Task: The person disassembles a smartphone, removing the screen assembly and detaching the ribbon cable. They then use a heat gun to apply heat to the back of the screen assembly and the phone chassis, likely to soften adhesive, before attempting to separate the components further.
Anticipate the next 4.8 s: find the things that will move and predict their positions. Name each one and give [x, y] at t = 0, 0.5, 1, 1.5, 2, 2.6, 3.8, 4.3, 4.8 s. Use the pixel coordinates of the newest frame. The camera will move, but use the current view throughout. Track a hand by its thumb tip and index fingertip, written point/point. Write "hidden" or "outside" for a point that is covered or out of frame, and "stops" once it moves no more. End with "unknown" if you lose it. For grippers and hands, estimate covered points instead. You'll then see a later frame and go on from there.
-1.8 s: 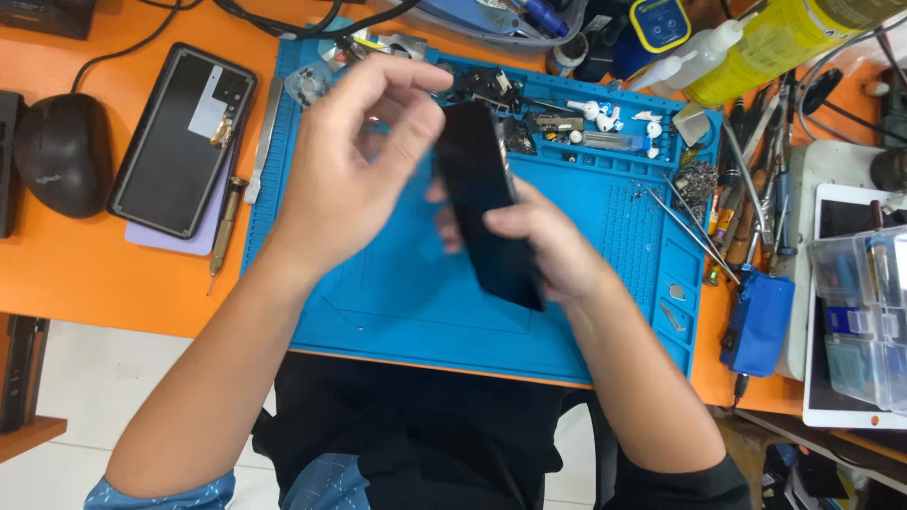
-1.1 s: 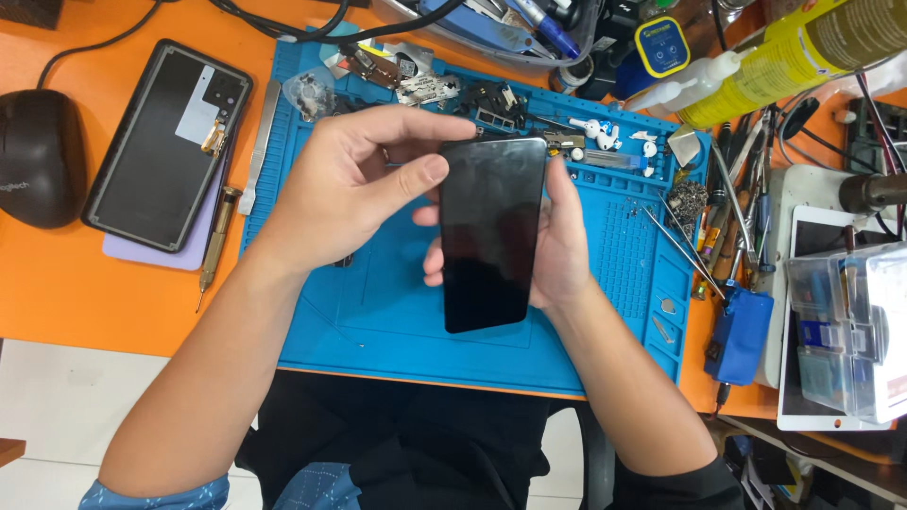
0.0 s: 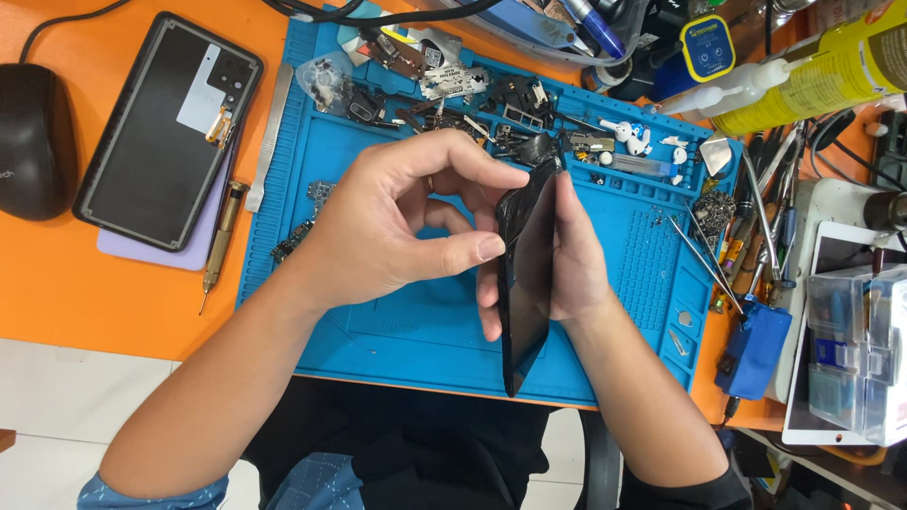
black smartphone chassis: [527, 272] [519, 282] [509, 249] [527, 266] [507, 300] [520, 283] [535, 240] stops
phone screen panel with ribbon cable: [527, 272] [522, 282] [509, 249] [527, 266] [507, 300] [520, 283] [535, 240] stops
thin metal pry card: [716, 154] [716, 154] [716, 154] [716, 154] [751, 170] [858, 217] [524, 177] [516, 181] [514, 188]
left hand: [501, 244]/[520, 188] [512, 251]/[518, 198] [490, 187]/[502, 161] [615, 174]/[625, 192] [694, 144]/[688, 163] [838, 216]/[874, 220] [513, 200]/[517, 142] [518, 194]/[530, 174] [523, 204]/[481, 227]
right hand: [565, 189]/[469, 240] [536, 187]/[464, 267] [544, 201]/[507, 175] [524, 215]/[520, 183] [513, 224]/[507, 157] [574, 193]/[551, 140] [635, 182]/[586, 167] [627, 181]/[574, 168] [633, 185]/[577, 169]

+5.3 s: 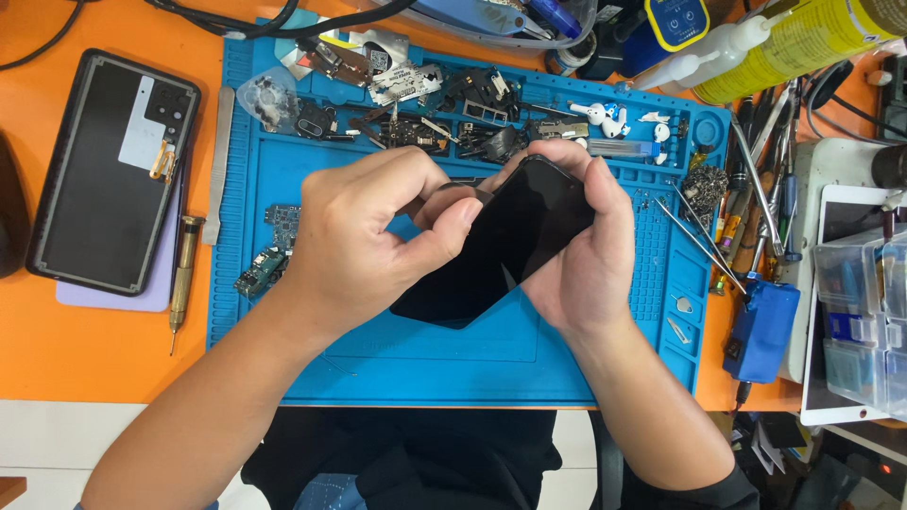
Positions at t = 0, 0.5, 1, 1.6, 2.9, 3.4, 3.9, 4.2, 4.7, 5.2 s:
black smartphone chassis: [496, 244] [510, 237] [532, 257] [547, 266] [554, 331] [525, 325] [562, 361] [559, 363] [565, 369] [574, 351]
phone screen panel with ribbon cable: [496, 244] [510, 237] [532, 257] [547, 269] [553, 332] [525, 327] [561, 370] [559, 372] [564, 378] [573, 358]
thin metal pry card: [461, 188] [470, 202] [478, 225] [478, 267] [473, 331] [484, 359] [495, 388] [502, 407] hidden hidden
left hand: [470, 203]/[433, 235] [481, 209]/[444, 237] [493, 241]/[466, 246] [504, 278]/[476, 271] [504, 352]/[462, 340] [479, 370]/[464, 371] [515, 424]/[487, 420] [527, 423]/[495, 419] [519, 426]/[502, 406] [548, 394]/[532, 393]
right hand: [595, 176]/[535, 160] [603, 191]/[543, 167] [618, 240]/[566, 216] [620, 289]/[561, 264] [590, 340]/[518, 328] [557, 332]/[567, 301] [487, 426]/[574, 397] [497, 439]/[575, 406] [522, 434]/[591, 405] [554, 365]/[607, 400]

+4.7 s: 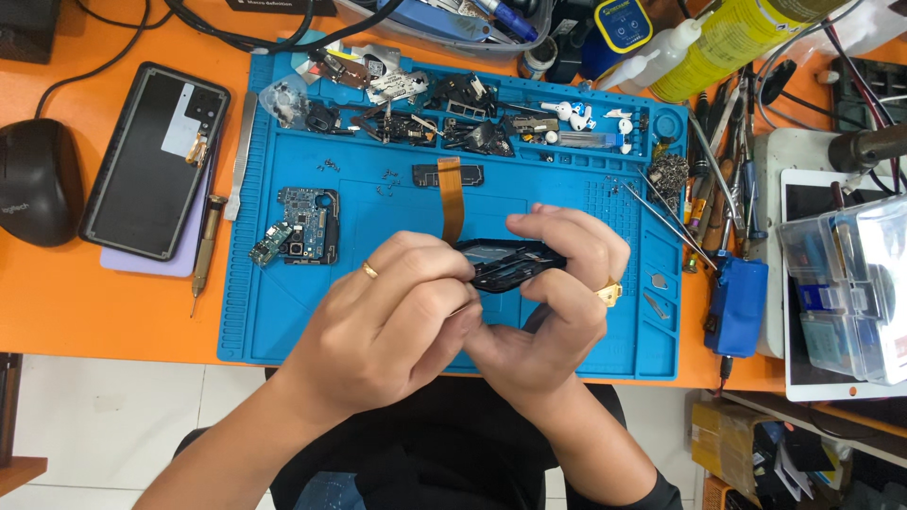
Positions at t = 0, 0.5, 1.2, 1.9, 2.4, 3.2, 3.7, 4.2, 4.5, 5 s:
black smartphone chassis: [507, 264] [519, 258] [524, 250] [516, 243] [504, 245] [463, 247] [444, 237] [445, 231] [476, 236] [491, 260]
phone screen panel with ribbon cable: [507, 271] [519, 264] [525, 255] [517, 247] [504, 248] [463, 248] [444, 240] [445, 235] [477, 238] [492, 264]
thin metal pry card: hidden hidden hidden hidden hidden [413, 262] [389, 234] [384, 237] [404, 266] [436, 288]
left hand: [473, 314]/[462, 305] [498, 291]/[486, 292] [477, 255]/[468, 285] [452, 259]/[438, 280] [424, 273]/[405, 283] [424, 271]/[410, 273] [392, 254]/[377, 249] [371, 251]/[360, 264] [409, 280]/[415, 269] [430, 302]/[420, 313]
right hand: [472, 312]/[533, 298] [508, 278]/[544, 290] [541, 262]/[577, 273] [555, 239]/[588, 249] [566, 237]/[596, 243] [445, 272]/[491, 227] [398, 253]/[465, 154] [414, 250]/[463, 179] [417, 274]/[498, 253] [442, 283]/[516, 274]

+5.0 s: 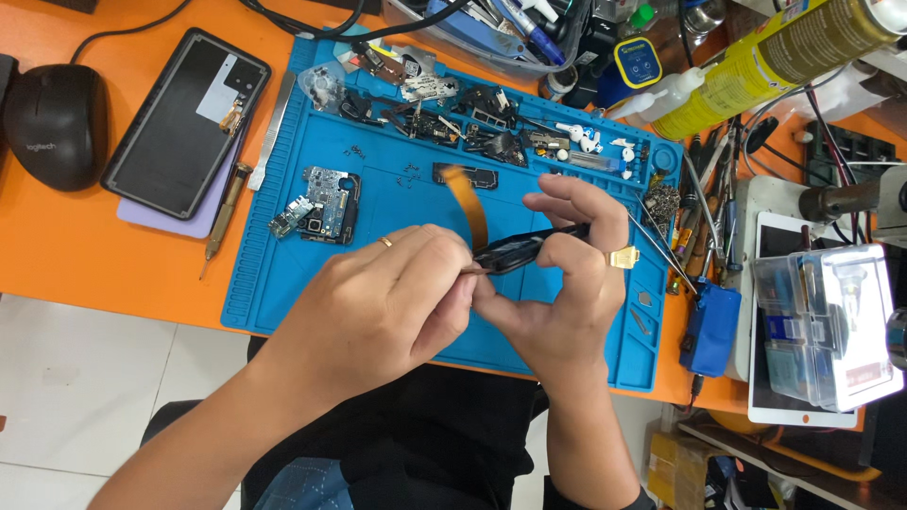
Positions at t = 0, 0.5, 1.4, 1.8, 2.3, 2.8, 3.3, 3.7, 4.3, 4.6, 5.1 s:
black smartphone chassis: [522, 249] [498, 254] [473, 236] [461, 237] [471, 233] [475, 249] [470, 270] [488, 274] [525, 268] [519, 268] [503, 250]
phone screen panel with ribbon cable: [522, 254] [498, 257] [473, 241] [461, 239] [471, 234] [475, 250] [470, 272] [488, 278] [524, 275] [519, 273] [502, 253]
thin metal pry card: [472, 268] hidden hidden hidden [427, 239] [435, 260] [462, 276] [484, 290] [518, 310] [508, 308] hidden
left hand: [466, 279]/[454, 289] [419, 273]/[411, 317] [442, 252]/[437, 239] [452, 219]/[446, 213] [440, 247]/[431, 238] [442, 271]/[445, 250] [433, 293]/[460, 264] [412, 305]/[438, 319] [495, 323]/[507, 303] [485, 309]/[498, 295] [467, 282]/[473, 261]
right hand: [472, 266]/[544, 264] [447, 274]/[487, 280] [394, 271]/[487, 220] [384, 263]/[465, 212] [406, 264]/[467, 280] [401, 309]/[461, 275] [414, 286]/[434, 264] [440, 277]/[439, 298] [481, 309]/[525, 302] [468, 305]/[517, 298] [423, 285]/[534, 227]

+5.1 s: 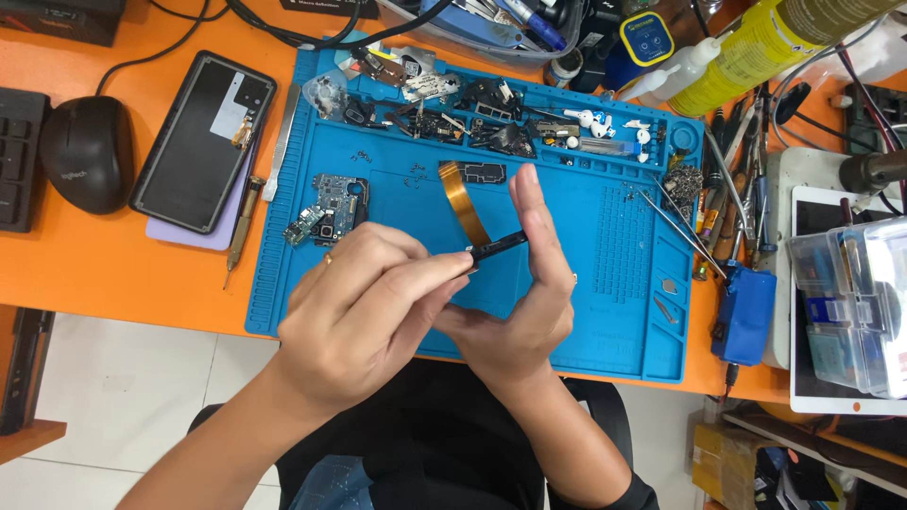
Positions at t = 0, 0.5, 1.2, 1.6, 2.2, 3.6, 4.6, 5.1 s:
black smartphone chassis: [496, 248] [486, 246] [444, 248] [475, 248] [539, 217] [587, 204] [595, 202] [609, 196]
phone screen panel with ribbon cable: [496, 251] [486, 249] [444, 252] [475, 251] [539, 220] [587, 205] [595, 203] [609, 197]
thin metal pry card: hidden hidden [401, 239] [427, 228] hidden hidden hidden hidden
left hand: [461, 283]/[464, 261] [461, 272]/[463, 249] [410, 239]/[410, 230] [436, 235]/[436, 226] [459, 256]/[458, 238] [560, 241]/[553, 226] [577, 238]/[566, 224] [608, 230]/[597, 212]
right hand: [420, 287]/[526, 223] [431, 265]/[504, 227] [426, 252]/[460, 219] [499, 245]/[476, 211] [564, 237]/[617, 156] [606, 197]/[585, 177] [634, 200]/[592, 179] [629, 202]/[587, 185]

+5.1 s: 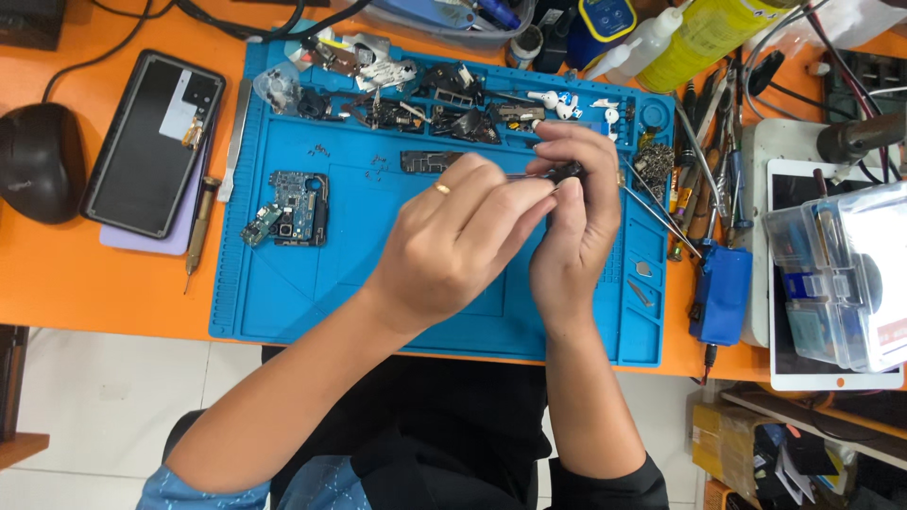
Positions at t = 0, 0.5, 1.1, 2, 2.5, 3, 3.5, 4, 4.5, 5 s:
black smartphone chassis: [558, 174] [511, 204] [473, 259] [539, 213] [391, 212] [407, 239] [380, 226] [419, 231] [461, 233] [516, 207]
phone screen panel with ribbon cable: [558, 176] [510, 206] [476, 260] hidden hidden hidden hidden [392, 227] [404, 238] [308, 233]
left hand: [554, 209]/[542, 191] [448, 250]/[448, 253] [702, 118]/[753, 112] [456, 285]/[386, 167] [379, 274]/[322, 166] [401, 290]/[407, 206] [337, 270]/[328, 189] [409, 269]/[435, 197] [405, 288]/[396, 198] [251, 297]/[198, 191]
right hand: [577, 179]/[538, 164] [544, 173]/[552, 148] [509, 188]/[503, 208] [640, 216]/[625, 190] [460, 283]/[494, 184] [401, 306]/[411, 162] [490, 191]/[454, 141] [400, 299]/[429, 130] [432, 298]/[443, 175] [517, 285]/[557, 130]

